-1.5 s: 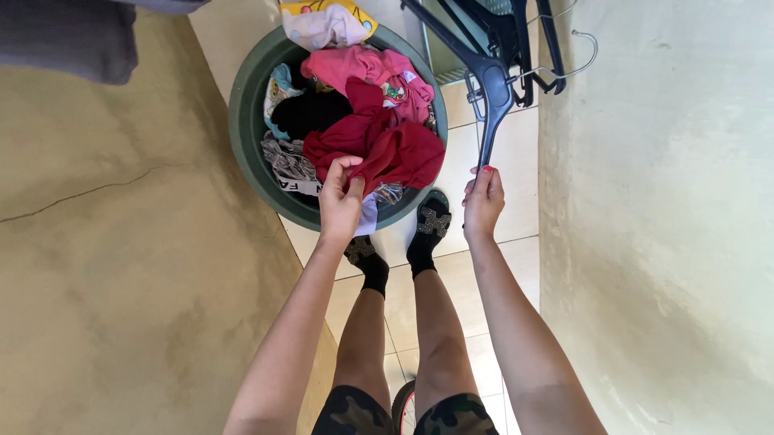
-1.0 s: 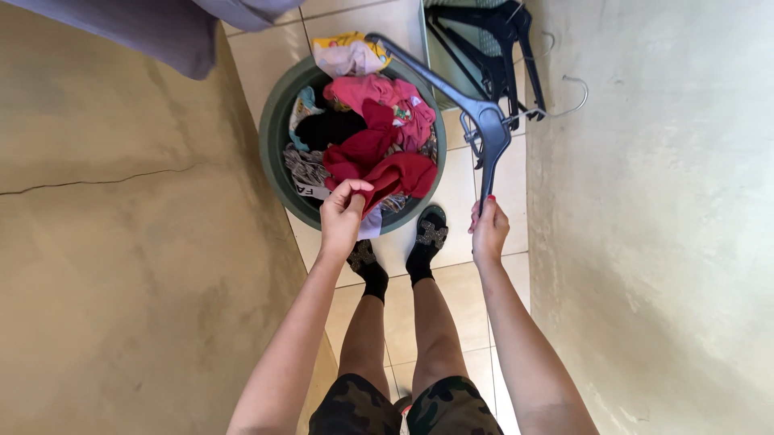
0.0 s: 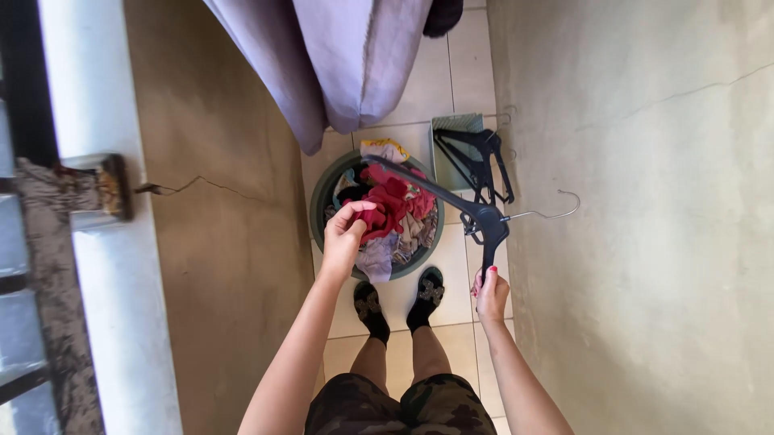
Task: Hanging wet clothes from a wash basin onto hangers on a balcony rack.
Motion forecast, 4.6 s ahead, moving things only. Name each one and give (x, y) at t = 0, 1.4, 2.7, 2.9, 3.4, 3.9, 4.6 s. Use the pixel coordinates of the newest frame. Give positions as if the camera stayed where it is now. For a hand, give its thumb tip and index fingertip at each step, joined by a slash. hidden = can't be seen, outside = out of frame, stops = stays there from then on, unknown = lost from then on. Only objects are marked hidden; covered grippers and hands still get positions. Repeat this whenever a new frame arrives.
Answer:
red V-neck T-shirt: (382, 205) (244, 310) outside (252, 341) (270, 367) (228, 384) (205, 374)
black plastic hanger: (487, 221) (482, 175) (316, 279) (324, 347) outside outside outside
left hand: (363, 223)/(374, 207) (166, 222)/(202, 178) (189, 309)/(185, 251) (193, 375)/(189, 309) outside/(56, 427) outside outside
right hand: (494, 264)/(479, 285) (537, 225)/(529, 222) (361, 296)/(331, 287) (326, 202)/(314, 190) (347, 250)/(334, 233) (367, 250)/(373, 218) (368, 224)/(353, 200)

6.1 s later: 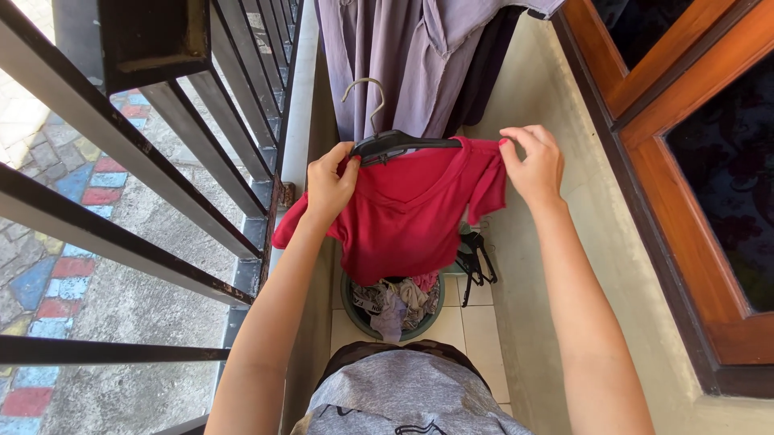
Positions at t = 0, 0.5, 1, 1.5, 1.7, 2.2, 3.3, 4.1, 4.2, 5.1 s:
red V-neck T-shirt: (402, 215) (397, 221) (407, 228) (404, 210) (408, 195) (428, 163) (479, 94) outside outside outside
black plastic hanger: (387, 144) (404, 159) (419, 148) (420, 118) (424, 93) (443, 27) outside outside outside outside
left hand: (355, 157)/(356, 147) (373, 169)/(374, 157) (368, 174)/(364, 157) (365, 160)/(361, 125) (364, 151)/(359, 108) (377, 113)/(372, 60) outside outside outside outside
right hand: (504, 140)/(504, 133) (467, 170)/(464, 163) (487, 171)/(483, 162) (492, 147)/(489, 141) (501, 126)/(499, 119) (541, 62)/(540, 57) outside outside outside outside

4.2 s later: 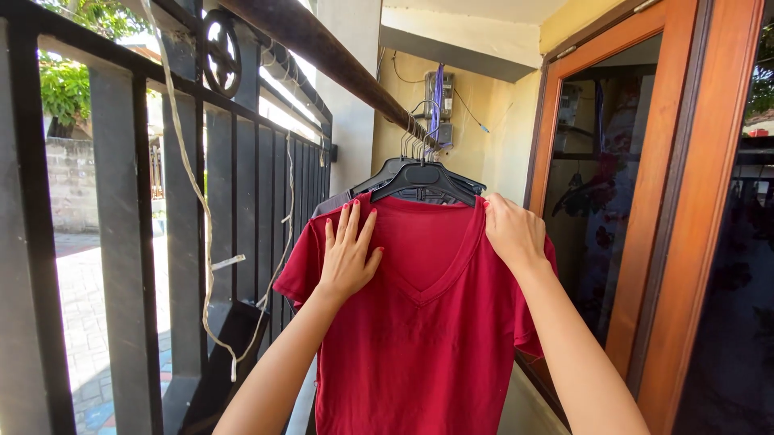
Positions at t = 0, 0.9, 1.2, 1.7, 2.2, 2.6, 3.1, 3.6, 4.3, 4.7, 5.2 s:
red V-neck T-shirt: (414, 314) (397, 287) (397, 286) (398, 283) (411, 325) stops
black plastic hanger: (422, 175) (397, 166) (396, 167) stops
left hand: (380, 251)/(372, 211) (380, 243)/(374, 208) (379, 241)/(373, 207) (381, 233)/(374, 196) (399, 230)/(393, 189) (421, 237)/(414, 192) (464, 271)/(452, 218) (494, 340)/(483, 282) (491, 410)/(478, 351) outside/(480, 381) outside/(467, 426)
right hand: (490, 203)/(490, 204) (455, 185)/(456, 188) (454, 187)/(454, 190) (466, 175)/(462, 173) (490, 173)/(486, 165) (521, 189)/(513, 176) (559, 238)/(549, 216) (573, 308)/(561, 279) (549, 381)/(535, 349) (530, 415)/(515, 384) outside/(500, 427)

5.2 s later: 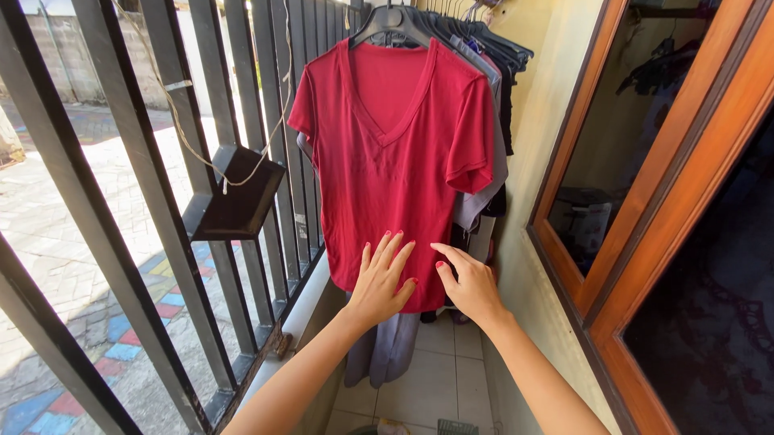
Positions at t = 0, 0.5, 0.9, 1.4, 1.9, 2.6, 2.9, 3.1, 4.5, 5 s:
left hand: (413, 282)/(411, 242) (404, 306)/(401, 269) (398, 324)/(395, 289) (395, 350)/(392, 316) (390, 380)/(385, 346) (377, 420)/(372, 387) outside/(357, 410) outside/(350, 423) outside outside
right hand: (440, 263)/(435, 244) (428, 290)/(424, 273) (419, 307)/(415, 291) (414, 336)/(409, 320) (412, 364)/(407, 350) (401, 404)/(397, 391) (400, 427)/(397, 413) outside/(400, 429) outside outside

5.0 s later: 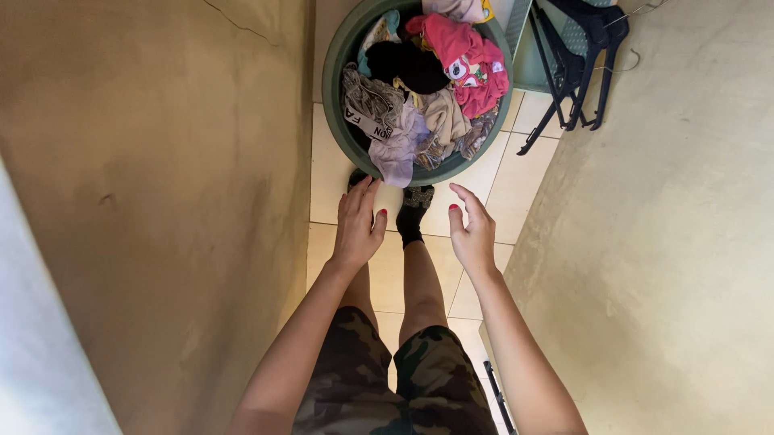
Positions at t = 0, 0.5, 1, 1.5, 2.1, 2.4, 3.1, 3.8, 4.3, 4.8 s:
grey garment with FASHION waistband: (371, 104) (371, 104) (371, 104) (371, 104) (429, 123) (437, 107) (432, 98) stops
pale lavender garment: (399, 150) (399, 150) (399, 150) (399, 150) (413, 161) (428, 154) outside stops
black garment: hidden hidden hidden hidden (366, 112) (366, 112) (384, 126) (379, 129) (394, 161) (407, 173)
left hand: (382, 212)/(378, 178) (372, 180)/(365, 153) (367, 159)/(360, 136) (368, 148)/(359, 128) (369, 146)/(360, 126) (373, 139)/(360, 112) (405, 157)/(395, 152) (403, 160)/(404, 160) (383, 163)/(387, 158) (331, 124)/(395, 124)
right hand: (453, 207)/(453, 184) (435, 174)/(433, 156) (413, 146)/(411, 132) (375, 121)/(394, 91) (484, 139)/(489, 134) (494, 112)/(509, 105) (416, 166)/(414, 162) (417, 155)/(417, 145) (434, 178)/(431, 156) (469, 232)/(453, 206)

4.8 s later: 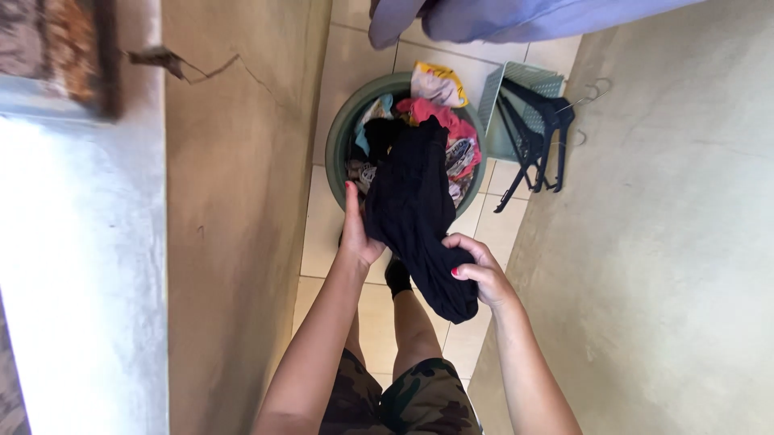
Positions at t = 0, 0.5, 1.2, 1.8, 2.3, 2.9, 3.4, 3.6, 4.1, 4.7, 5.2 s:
black garment: (417, 215) (472, 249) outside hidden outside hidden hidden outside outside outside outside
left hand: (344, 182)/(395, 184) (411, 214)/(426, 193) (472, 309)/(447, 316) (544, 415)/(500, 426) (380, 292)/(356, 297) unknown
right hand: (460, 272)/(445, 250) (480, 292)/(460, 271) (601, 292)/(591, 261) outside/(589, 423) outside unknown

